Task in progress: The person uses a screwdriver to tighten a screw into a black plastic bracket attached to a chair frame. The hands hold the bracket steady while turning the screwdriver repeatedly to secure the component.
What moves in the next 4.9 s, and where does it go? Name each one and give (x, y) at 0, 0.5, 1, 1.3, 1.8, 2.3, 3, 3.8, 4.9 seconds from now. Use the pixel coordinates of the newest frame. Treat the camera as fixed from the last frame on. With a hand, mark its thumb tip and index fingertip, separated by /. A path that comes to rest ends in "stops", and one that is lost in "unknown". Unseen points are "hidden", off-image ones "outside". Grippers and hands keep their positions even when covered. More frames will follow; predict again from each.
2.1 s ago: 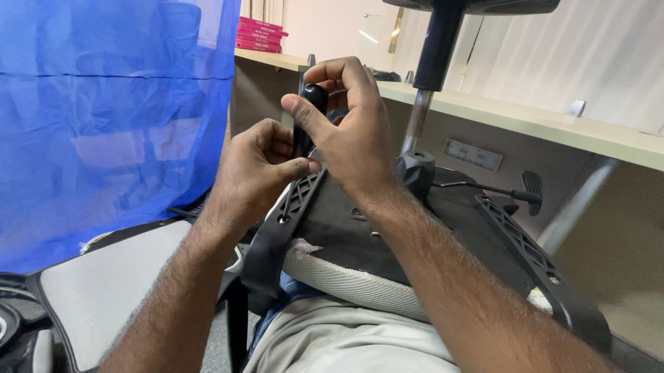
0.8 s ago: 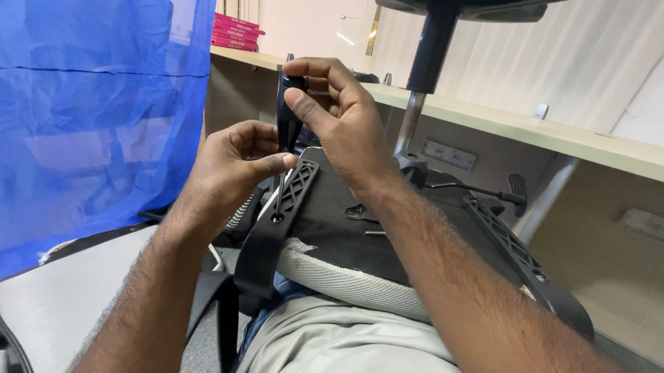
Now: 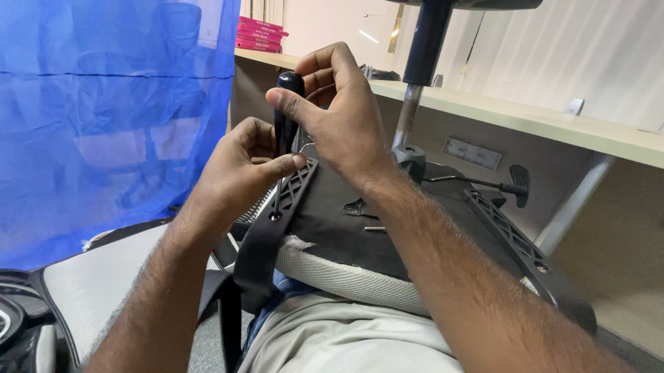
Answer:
black-handled screwdriver: (284, 134) (283, 132) (292, 136) (295, 138) (297, 140) (291, 139) (292, 135) (288, 134) (283, 136)
left hand: (305, 158)/(286, 146) (286, 148)/(300, 138) (299, 157)/(291, 143) (305, 162)/(294, 147) (288, 150)/(290, 139) (276, 140)/(285, 136) (282, 139)/(294, 133) (294, 151)/(299, 139) (306, 159)/(289, 144)
right hand: (273, 98)/(298, 76) (297, 94)/(288, 69) (281, 101)/(301, 60) (275, 100)/(305, 77) (281, 105)/(305, 84) (277, 103)/(299, 84) (277, 100)/(297, 81) (265, 97)/(288, 71) (263, 100)/(280, 78)

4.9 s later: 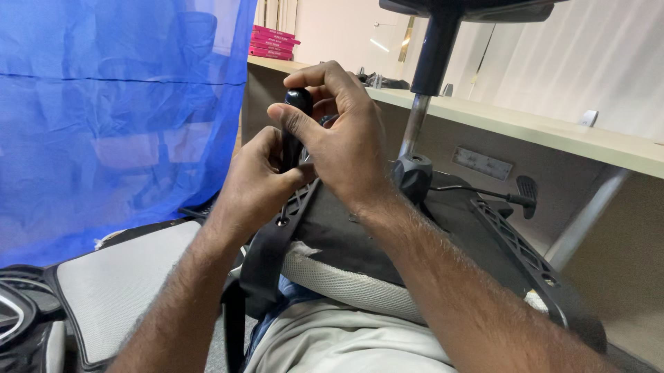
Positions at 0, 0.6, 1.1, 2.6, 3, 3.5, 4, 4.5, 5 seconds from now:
black-handled screwdriver: (292, 147) (298, 149) (296, 147) (296, 144) (292, 151) (298, 151) (306, 153) (300, 150) (298, 150)
left hand: (313, 170)/(297, 154) (286, 158)/(305, 153) (294, 166)/(301, 158) (305, 154)/(305, 148) (279, 161)/(298, 156) (301, 173)/(301, 167) (314, 178)/(295, 167) (314, 175)/(295, 162) (285, 153)/(296, 145)
right hand: (272, 113)/(290, 91) (306, 110)/(293, 86) (316, 109)/(295, 81) (286, 106)/(309, 89) (302, 111)/(295, 92) (311, 113)/(304, 87) (287, 107)/(318, 87) (286, 102)/(313, 89) (285, 110)/(309, 90)

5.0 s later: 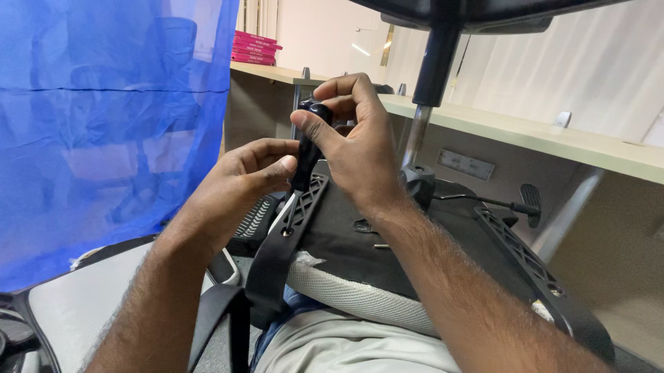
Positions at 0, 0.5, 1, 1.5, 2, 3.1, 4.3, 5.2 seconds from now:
left hand: (293, 161)/(300, 152) (297, 164)/(312, 159) (303, 178)/(300, 170) (320, 182)/(286, 173) (311, 184)/(294, 169) (323, 190)/(303, 178) (295, 179)/(304, 161) (315, 190)/(284, 172)
right hand: (294, 118)/(317, 98) (306, 113)/(304, 92) (305, 111)/(305, 95) (290, 122)/(319, 101) (308, 120)/(310, 102) (298, 117)/(324, 93) (309, 117)/(291, 102) (285, 127)/(311, 104)

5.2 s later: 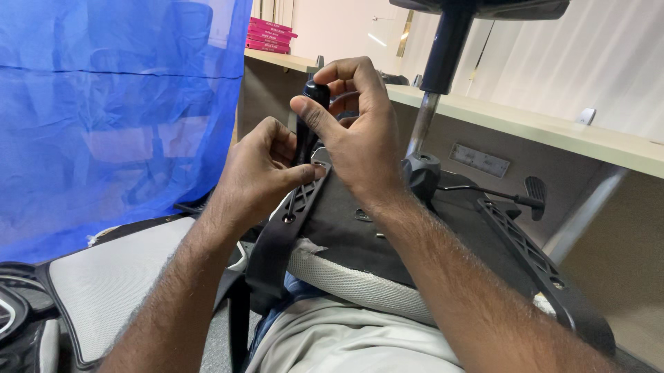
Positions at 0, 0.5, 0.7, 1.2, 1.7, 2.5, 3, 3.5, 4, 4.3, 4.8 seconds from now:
left hand: (321, 173)/(291, 154) (305, 152)/(311, 143) (298, 158)/(310, 153) (313, 163)/(305, 151) (324, 167)/(306, 154) (308, 164)/(304, 158) (323, 173)/(300, 159) (304, 153)/(307, 140) (300, 155)/(309, 136) (307, 163)/(299, 140) (321, 170)/(301, 154)
right hand: (292, 106)/(320, 84) (311, 99)/(313, 79) (318, 97)/(311, 78) (304, 97)/(328, 73) (300, 105)/(327, 76) (319, 98)/(308, 73) (298, 102)/(325, 80) (303, 102)/(320, 81) (320, 97)/(308, 74) (305, 102)/(322, 70) (286, 111)/(311, 83)

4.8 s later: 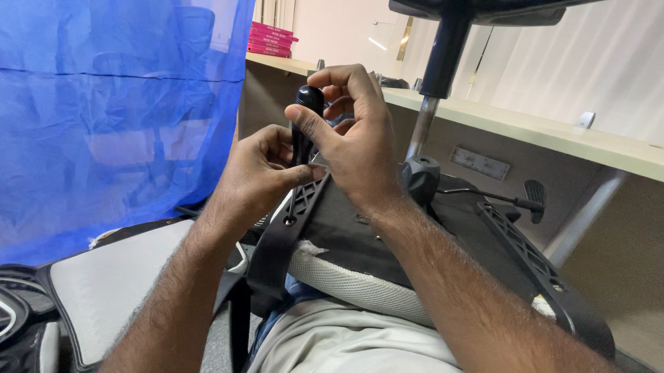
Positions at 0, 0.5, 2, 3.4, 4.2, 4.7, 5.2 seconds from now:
left hand: (322, 172)/(302, 156) (308, 152)/(309, 142) (323, 168)/(307, 156) (314, 165)/(308, 156) (319, 169)/(306, 147) (296, 161)/(311, 152) (312, 165)/(305, 152)
right hand: (288, 113)/(312, 86) (305, 104)/(319, 85) (298, 105)/(325, 88) (295, 102)/(327, 67) (297, 109)/(312, 86) (313, 102)/(302, 86) (310, 105)/(316, 73)

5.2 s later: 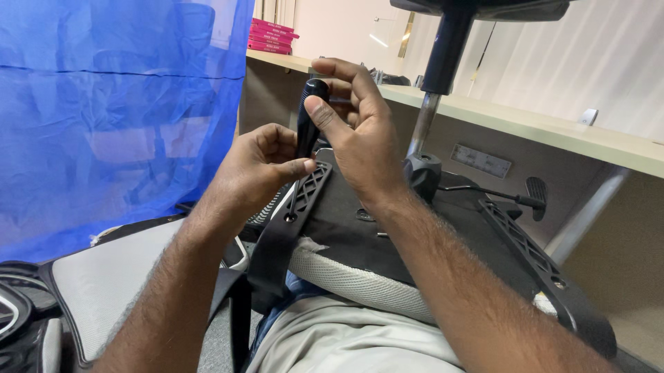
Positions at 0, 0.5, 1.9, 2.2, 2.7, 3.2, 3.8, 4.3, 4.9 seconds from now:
left hand: (312, 163)/(305, 150) (328, 173)/(297, 155) (301, 159)/(302, 155) (318, 165)/(305, 157) (328, 170)/(305, 155) (296, 149)/(309, 130) (306, 161)/(304, 147) (325, 170)/(298, 153) (298, 141)/(295, 130)
right hand: (311, 102)/(316, 71) (297, 100)/(323, 84) (306, 104)/(308, 75) (296, 96)/(325, 73) (299, 107)/(321, 87) (314, 96)/(309, 81) (315, 95)/(318, 68) (293, 106)/(326, 83) (311, 101)/(316, 79)

